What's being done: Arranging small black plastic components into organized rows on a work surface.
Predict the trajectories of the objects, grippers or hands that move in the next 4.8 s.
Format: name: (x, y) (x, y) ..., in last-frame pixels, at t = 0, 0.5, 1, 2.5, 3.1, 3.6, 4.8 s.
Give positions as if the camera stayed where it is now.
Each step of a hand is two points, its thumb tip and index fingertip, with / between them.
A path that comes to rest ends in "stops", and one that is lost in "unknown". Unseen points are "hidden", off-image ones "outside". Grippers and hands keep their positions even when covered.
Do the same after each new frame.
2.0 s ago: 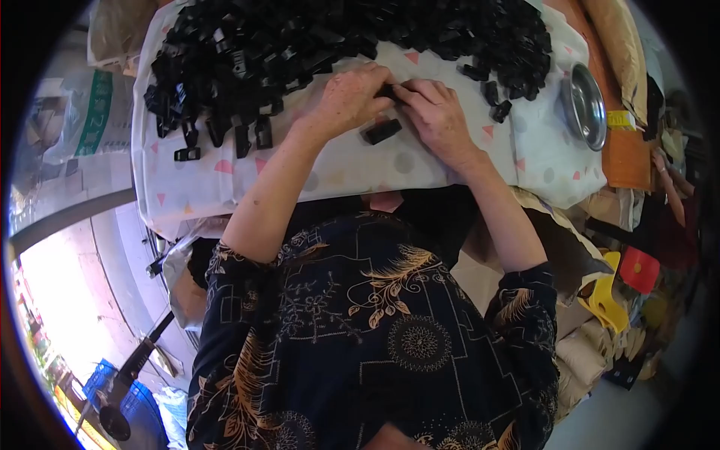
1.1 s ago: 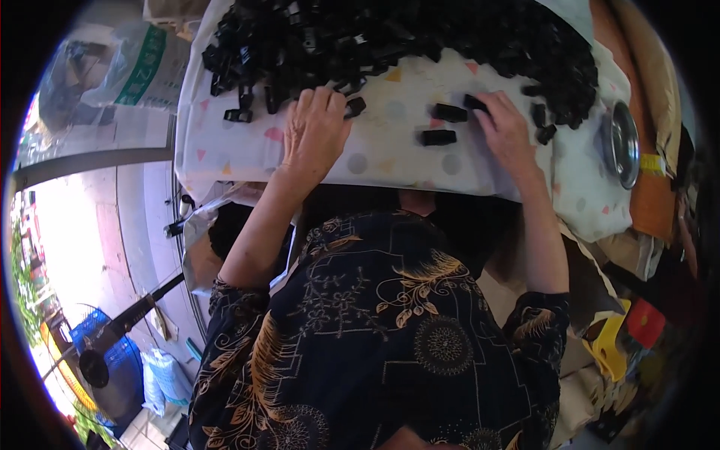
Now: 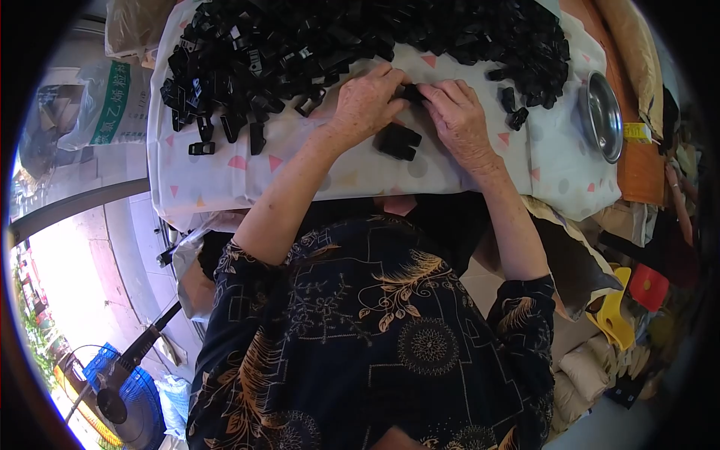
black plastic buckle: (411, 92) (402, 95) (403, 143) stops
black plastic buckle: hidden hidden (316, 101) (424, 112) (429, 137) stops
black plastic buckle: hidden hidden hidden hidden (279, 137) hidden (416, 91)
small black plastic insert: hidden hidden hidden hidden (481, 95) (434, 107) hidden
left hand: (404, 104)/(405, 84) (403, 106)/(400, 88) (316, 113)/(304, 96) (414, 119)/(411, 102) (293, 142)/(283, 128) (411, 97)/(416, 77) (410, 104)/(414, 87)
right hand: (430, 103)/(422, 87) (425, 117)/(416, 93) (502, 92)/(509, 88) (526, 113)/(523, 88) (484, 102)/(484, 86) (441, 118)/(435, 102) (428, 111)/(423, 94)

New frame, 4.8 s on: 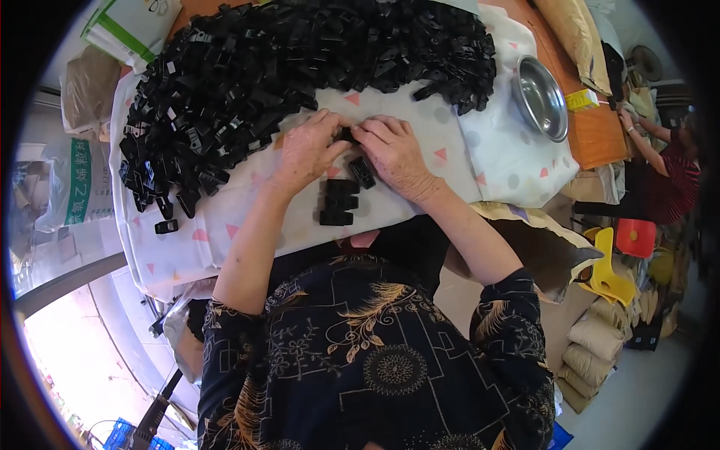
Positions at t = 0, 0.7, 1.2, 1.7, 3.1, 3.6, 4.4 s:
black plastic buckle: (344, 134) (357, 159) stops
small black plastic insert: hidden (418, 93) (381, 118) (389, 111) hidden hidden hidden
left hand: (346, 144)/(346, 126) (325, 126)/(324, 109) (295, 100)/(311, 83) (364, 121)/(371, 115) (358, 125)/(357, 108) (360, 128)/(358, 109) (315, 127)/(332, 114)
right hand: (364, 146)/(355, 132) (417, 101)/(413, 91) (388, 128)/(387, 112) (393, 121)/(397, 108) (380, 120)/(375, 106) (378, 129)/(368, 113) (406, 75)/(405, 61)

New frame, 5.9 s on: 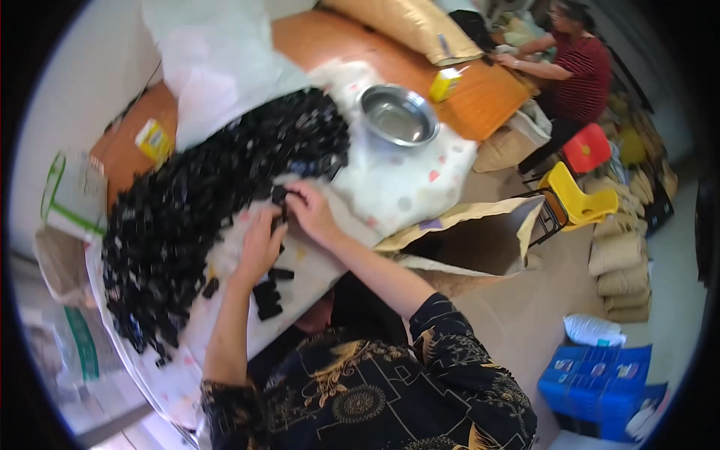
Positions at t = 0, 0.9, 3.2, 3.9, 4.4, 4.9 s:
left hand: (283, 229)/(278, 213) (274, 231)/(264, 205) (272, 216)/(268, 205) (276, 216)/(268, 200) (278, 217)/(270, 202) (267, 224)/(260, 209)
right hand: (289, 199)/(285, 189) (300, 197)/(300, 183) (295, 196)/(288, 189) (289, 198)/(278, 193) (293, 202)/(280, 201) (301, 208)/(281, 198)

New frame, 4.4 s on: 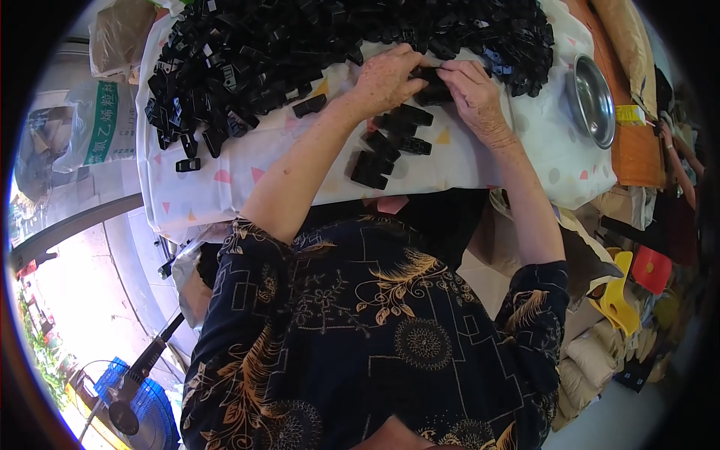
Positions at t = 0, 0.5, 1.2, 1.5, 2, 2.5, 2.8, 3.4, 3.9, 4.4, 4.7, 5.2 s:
black plastic buckle: (433, 97) (432, 96) (463, 118) (453, 120) (429, 126) hidden hidden hidden hidden hidden hidden hidden
black plastic buckle: (429, 74) (437, 80) (456, 107) (447, 106) (425, 106) hidden hidden hidden hidden hidden hidden hidden
black plastic buckle: (309, 106) (309, 106) (309, 106) (309, 106) (309, 106) (309, 106) (309, 106) (309, 106) (309, 106) (309, 106) (309, 106) (335, 114)
white-lined sack of black parts: (197, 276) (197, 276) (197, 276) (197, 276) (197, 276) (197, 276) (197, 276) (220, 282) (228, 274) (216, 277) (194, 278) (194, 278)
left hand: (423, 83)/(423, 64) (412, 82)/(412, 63) (398, 148)/(405, 111) (392, 141)/(401, 105) (369, 112)/(376, 81) (249, 160)/(234, 142) (205, 271)/(197, 262) (187, 253)/(192, 237) (206, 252)/(207, 252) (160, 256)/(157, 254) (244, 183)/(237, 165) (335, 127)/(332, 106)
right hand: (451, 82)/(440, 71) (455, 93)/(442, 69) (440, 122)/(440, 97) (416, 152)/(423, 126) (407, 126)/(412, 108) (270, 153)/(268, 137) (213, 270)/(206, 247) (256, 209)/(265, 209) (256, 229)/(267, 228) (246, 242)/(250, 235) (316, 209)/(307, 199) (484, 72)/(484, 59)

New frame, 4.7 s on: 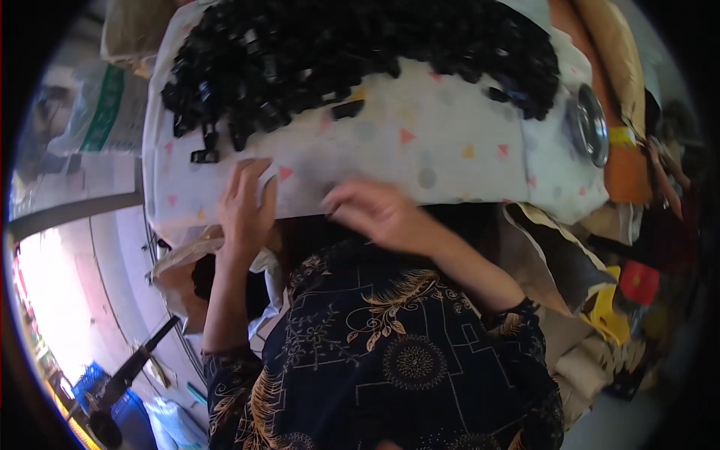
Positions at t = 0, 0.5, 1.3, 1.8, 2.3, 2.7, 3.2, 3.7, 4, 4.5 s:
black plastic buckle: (348, 109) (372, 120) (408, 142) (397, 141) (386, 141) (386, 140) (401, 146) stops
small black plastic insert: (497, 94) (493, 91) (468, 118) (451, 119) (400, 141) hidden hidden hidden hidden hidden
small black plastic insert: hidden hidden (510, 110) (510, 110) (510, 110) (510, 110) (508, 108) (492, 109) (480, 116) (473, 123)
left hand: (264, 181)/(260, 161) (363, 134)/(363, 114) (387, 153)/(395, 139) (381, 153)/(382, 130) (385, 155)/(385, 133) (388, 157)/(389, 134) (333, 113)/(325, 95) (407, 115)/(408, 102) (404, 119)/(406, 95) (406, 131)/(404, 107)
right hand: (344, 213)/(334, 202) (499, 97)/(499, 86) (479, 127)/(473, 109) (459, 132)/(451, 115) (418, 152)/(404, 135) (419, 154)/(403, 136) (490, 122)/(499, 97) (493, 113)/(490, 96) (475, 124)/(473, 105) (473, 128)/(477, 114)

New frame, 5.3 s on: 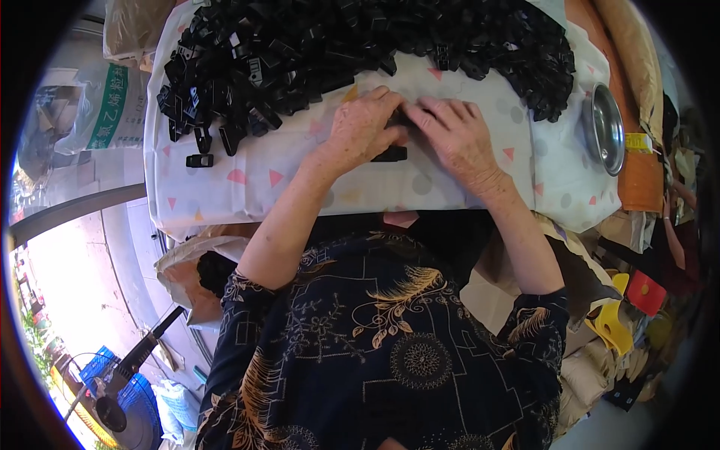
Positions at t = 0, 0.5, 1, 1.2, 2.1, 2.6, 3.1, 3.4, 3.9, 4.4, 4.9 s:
black plastic buckle: (399, 115) (416, 120) (429, 146) stops
black plastic buckle: hidden hidden (366, 55) (419, 82) (423, 96) (425, 101) (429, 102) (429, 102) (419, 133) stops
black plastic buckle: hidden hidden hidden hidden hidden hidden hidden (388, 63) (439, 91) (427, 95) (422, 97)
small black plastic insert: hidden hidden (476, 73) (460, 76) hidden hidden hidden hidden hidden hidden hidden
left hand: (403, 135)/(400, 109) (390, 106)/(387, 81) (360, 66)/(355, 48) (416, 93)/(412, 73) (415, 107)/(416, 86) (420, 111)/(421, 88) (359, 66)/(364, 56) (367, 77)/(379, 69) (436, 98)/(436, 73) (421, 109)/(420, 82) (420, 107)/(420, 87)
right hand: (428, 133)/(416, 107) (433, 131)/(428, 101) (472, 76)/(481, 68) (468, 85)/(475, 78) (447, 107)/(440, 90) (443, 115)/(435, 95) (432, 58)/(441, 43) (444, 87)/(432, 73) (461, 124)/(457, 107) (444, 98)/(438, 82) (440, 110)/(434, 95)

